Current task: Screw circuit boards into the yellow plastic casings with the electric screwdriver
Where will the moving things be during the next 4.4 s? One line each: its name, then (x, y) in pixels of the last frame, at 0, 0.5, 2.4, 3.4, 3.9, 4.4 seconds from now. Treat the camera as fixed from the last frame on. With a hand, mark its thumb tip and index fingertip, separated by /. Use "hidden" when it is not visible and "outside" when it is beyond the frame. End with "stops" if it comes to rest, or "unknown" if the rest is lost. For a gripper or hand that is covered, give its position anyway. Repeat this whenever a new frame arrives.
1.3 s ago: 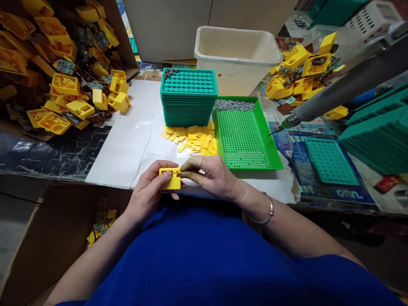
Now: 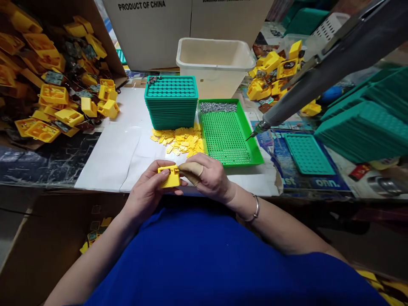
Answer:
yellow plastic casing with circuit board: (169, 176) (163, 172) (199, 165) (205, 167) stops
grey electric screwdriver: (325, 72) (325, 72) outside hidden hidden hidden
left hand: (172, 170)/(174, 165) (166, 169)/(167, 163) (202, 154)/(199, 152) (212, 171)/(209, 157) stops
right hand: (183, 173)/(180, 171) (175, 170)/(175, 169) (300, 70)/(278, 62) unknown

